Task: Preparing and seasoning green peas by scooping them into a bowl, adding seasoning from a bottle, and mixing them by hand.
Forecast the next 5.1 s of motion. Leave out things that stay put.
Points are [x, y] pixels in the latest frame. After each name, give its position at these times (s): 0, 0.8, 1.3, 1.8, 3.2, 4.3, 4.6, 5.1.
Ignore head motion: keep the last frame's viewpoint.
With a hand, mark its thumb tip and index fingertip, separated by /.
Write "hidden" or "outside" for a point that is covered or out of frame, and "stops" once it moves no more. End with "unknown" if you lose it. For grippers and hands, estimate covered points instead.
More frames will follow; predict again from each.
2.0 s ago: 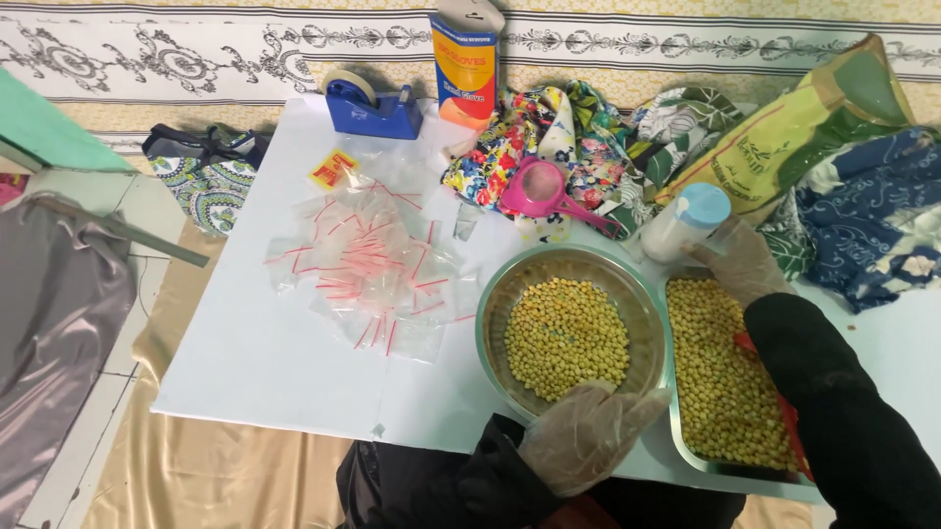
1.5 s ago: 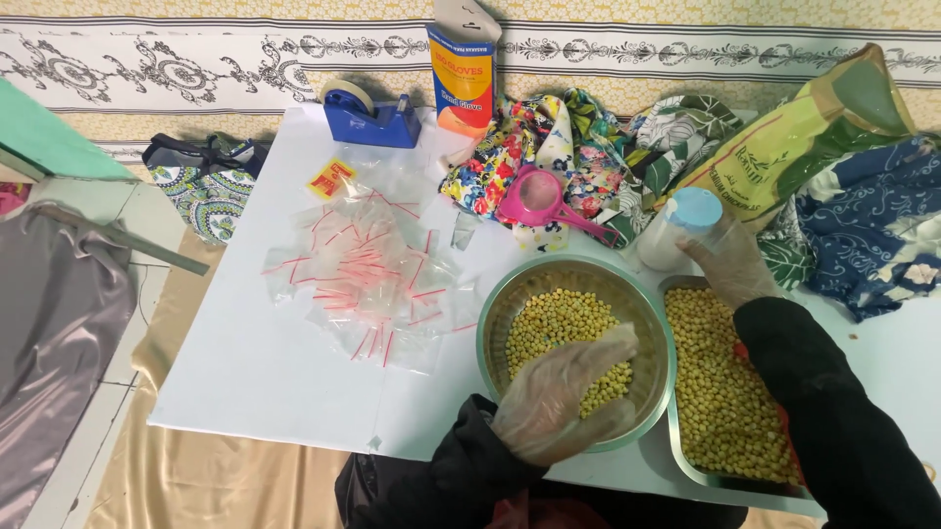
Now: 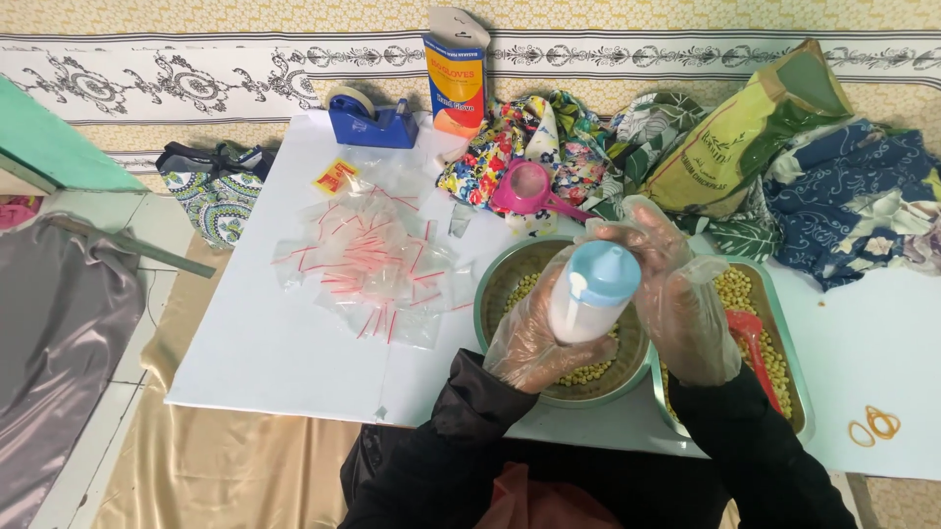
white seasoning bottle with blue cap: [593, 292] [435, 319] stops
left hand: [627, 339]/[595, 242] [470, 342]/[419, 306] [504, 412]/[479, 386] [585, 356]/[592, 324] [541, 331]/[542, 314] [594, 394]/[585, 373] [585, 355]/[576, 349] [586, 367]/[580, 360]
right hand: [695, 287]/[644, 205] [618, 305]/[598, 256] [634, 305]/[584, 236] [601, 363]/[591, 257] [722, 315]/[642, 254] [579, 315]/[627, 260] [562, 310]/[607, 266] [563, 319]/[590, 268]

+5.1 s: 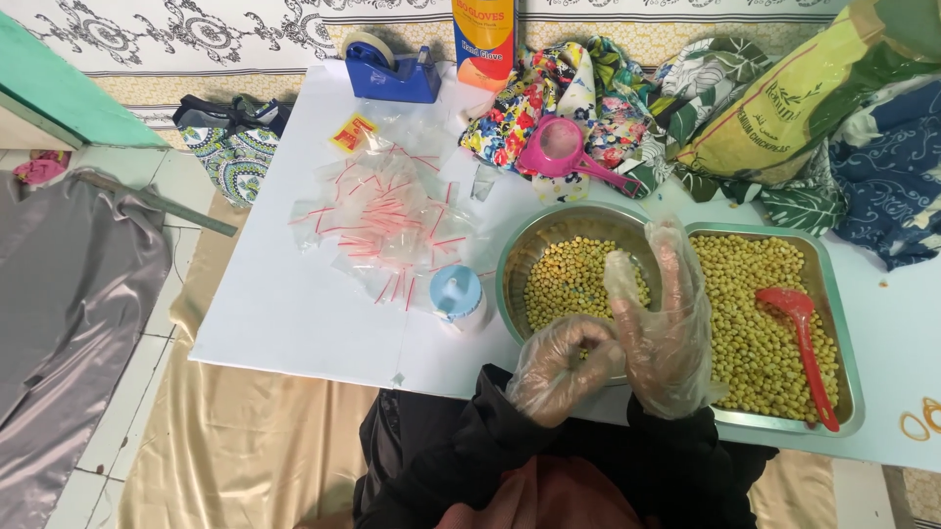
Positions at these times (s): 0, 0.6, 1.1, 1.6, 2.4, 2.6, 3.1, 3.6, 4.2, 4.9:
white seasoning bottle with blue cap: [459, 297] [459, 297] [459, 297] [459, 297] [459, 297] [459, 297] [460, 307] [444, 316] [711, 301] [692, 255]
left hand: [629, 355]/[622, 346] [642, 354]/[632, 350] [633, 379]/[641, 377] [605, 359]/[593, 341] [510, 377]/[484, 338] [465, 350]/[391, 290] [490, 338]/[447, 272] [488, 341]/[423, 270] [513, 289]/[546, 223] [450, 257]/[457, 204]
right hand: [606, 301]/[641, 246] [632, 300]/[650, 239] [611, 317]/[672, 255] [595, 313]/[585, 269] [576, 315]/[578, 266] [532, 313]/[532, 258] [477, 328]/[474, 273] [519, 313]/[499, 265] [776, 299]/[758, 256] [721, 256]/[740, 202]

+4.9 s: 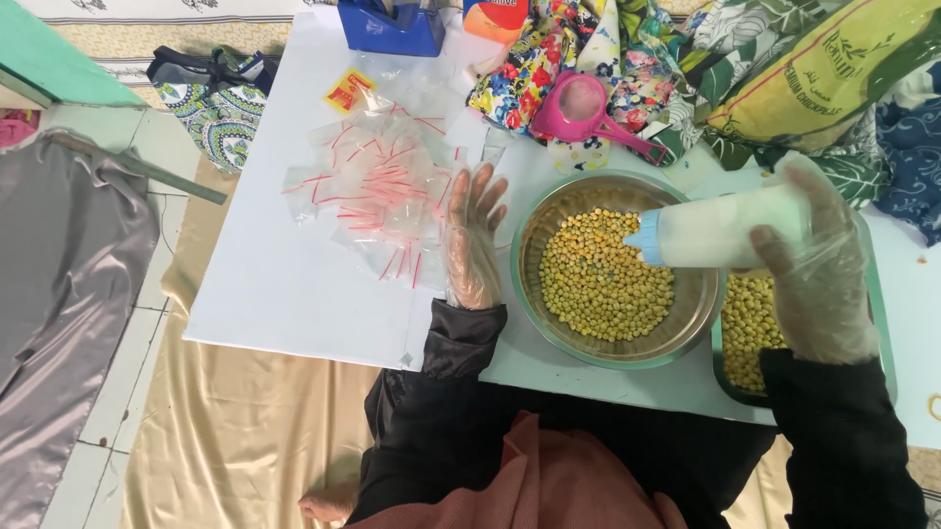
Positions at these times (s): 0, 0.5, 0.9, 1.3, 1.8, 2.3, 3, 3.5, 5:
white seasoning bottle with blue cap: [723, 232] [746, 236] [750, 210] [671, 240] [688, 203] [676, 248] [688, 221] [614, 237] [635, 224]
left hand: [456, 233]/[463, 173] [463, 233]/[476, 181] [472, 233]/[484, 181] [472, 235]/[485, 184] [471, 235]/[490, 187] stops
right hand: [758, 234]/[781, 173] [777, 235]/[809, 177] [780, 215]/[824, 147] [689, 239]/[698, 173] [689, 212]/[701, 137] [684, 259]/[675, 189] [687, 231]/[695, 159] [618, 241]/[610, 175] [635, 220]/[632, 167]

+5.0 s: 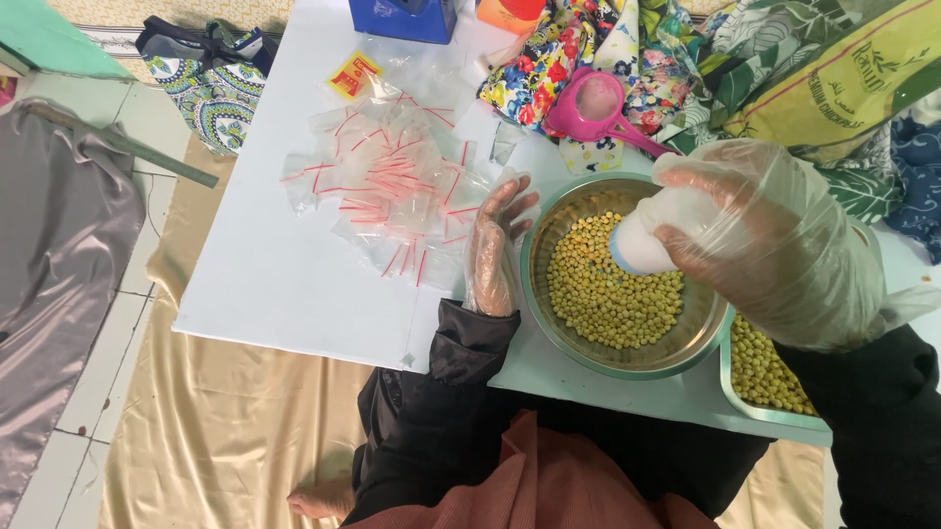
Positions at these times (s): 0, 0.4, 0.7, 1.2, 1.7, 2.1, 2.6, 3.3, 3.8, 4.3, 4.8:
white seasoning bottle with blue cap: [668, 231] [700, 234] [663, 278] [637, 253] [643, 253] [727, 219] [718, 260] [730, 250] [708, 244] [712, 249] [760, 252]
left hand: [490, 229]/[515, 185] [492, 228]/[514, 185] [497, 230]/[518, 185] [613, 313]/[606, 225] [616, 306]/[612, 225] [562, 261]/[574, 201] [563, 258]/[575, 205] [559, 251]/[568, 203] [560, 249]/[570, 203] [562, 251]/[571, 204] [638, 277]/[639, 217]
right hand: [667, 226]/[668, 170] [703, 233]/[718, 167] [674, 265]/[676, 207] [626, 254]/[635, 180] [646, 268]/[658, 177] [723, 215]/[772, 142] [709, 252]/[734, 187] [721, 237]/[734, 183] [706, 236]/[725, 183] [743, 227]/[751, 189] [869, 236]/[800, 217]

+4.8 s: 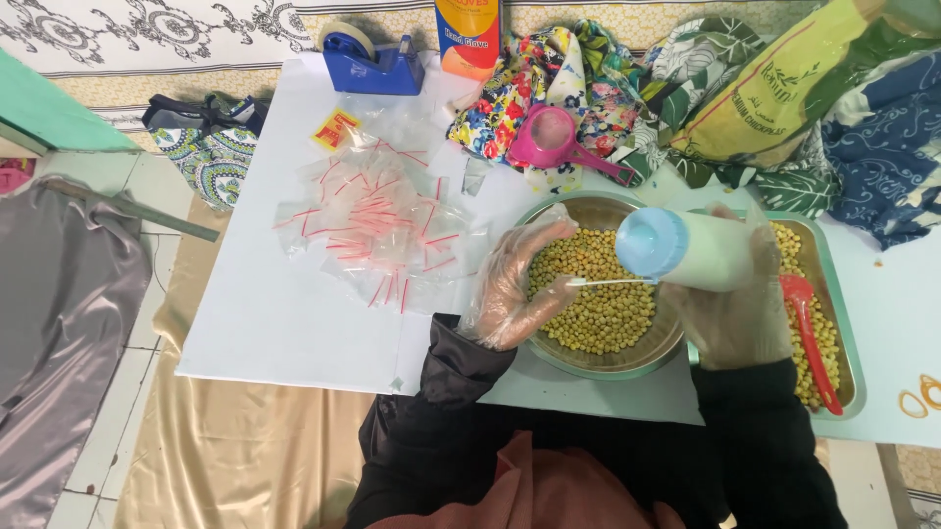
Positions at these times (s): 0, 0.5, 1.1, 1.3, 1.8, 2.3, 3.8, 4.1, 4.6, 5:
white seasoning bottle with blue cap: [687, 250] [636, 253] [613, 251] [622, 244] [698, 159] [684, 155] [685, 169] stops
left hand: [573, 281]/[569, 228] [655, 294]/[625, 199] [649, 283]/[615, 200] [653, 271]/[621, 192] [700, 206]/[667, 139] [570, 213]/[555, 164] [499, 270]/[517, 216] [508, 266]/[522, 217] [521, 265]/[538, 212] [567, 299]/[570, 268]
right hand: [761, 225]/[715, 216] [667, 231]/[618, 224] [589, 291]/[618, 209] [596, 282]/[631, 206] [653, 182]/[693, 126] [668, 169]/[700, 125] [596, 318]/[593, 265] [556, 295]/[568, 238] [574, 308]/[579, 276] [602, 334]/[581, 247]

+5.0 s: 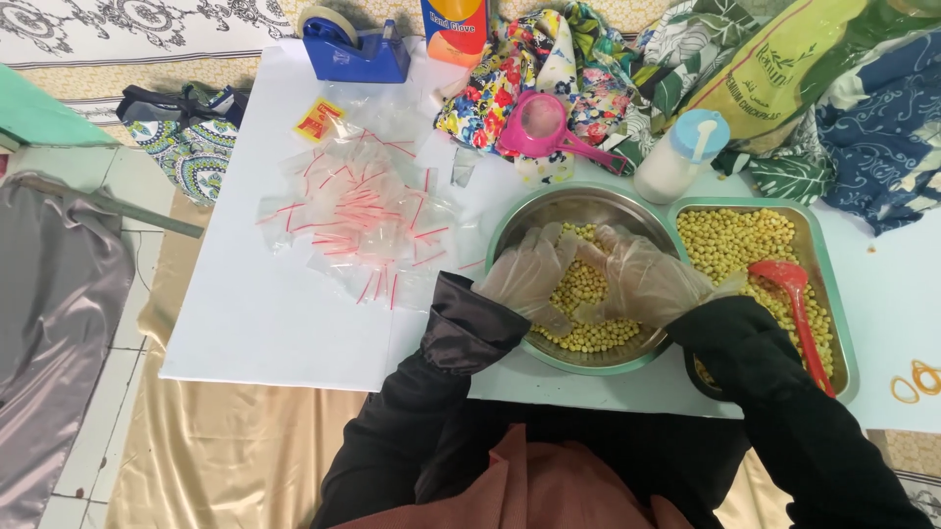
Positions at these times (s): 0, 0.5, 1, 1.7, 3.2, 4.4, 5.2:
left hand: [560, 290]/[563, 259] [586, 274]/[585, 264] [535, 238]/[538, 201] [555, 315]/[559, 277] [539, 248]/[534, 210] [607, 291]/[594, 280] [590, 298]/[582, 242]
right hand: [596, 324]/[574, 236] [578, 281]/[593, 254] [516, 320]/[522, 269] [611, 322]/[589, 264] [584, 293]/[581, 223] [571, 262]/[567, 202] [570, 267]/[571, 203]

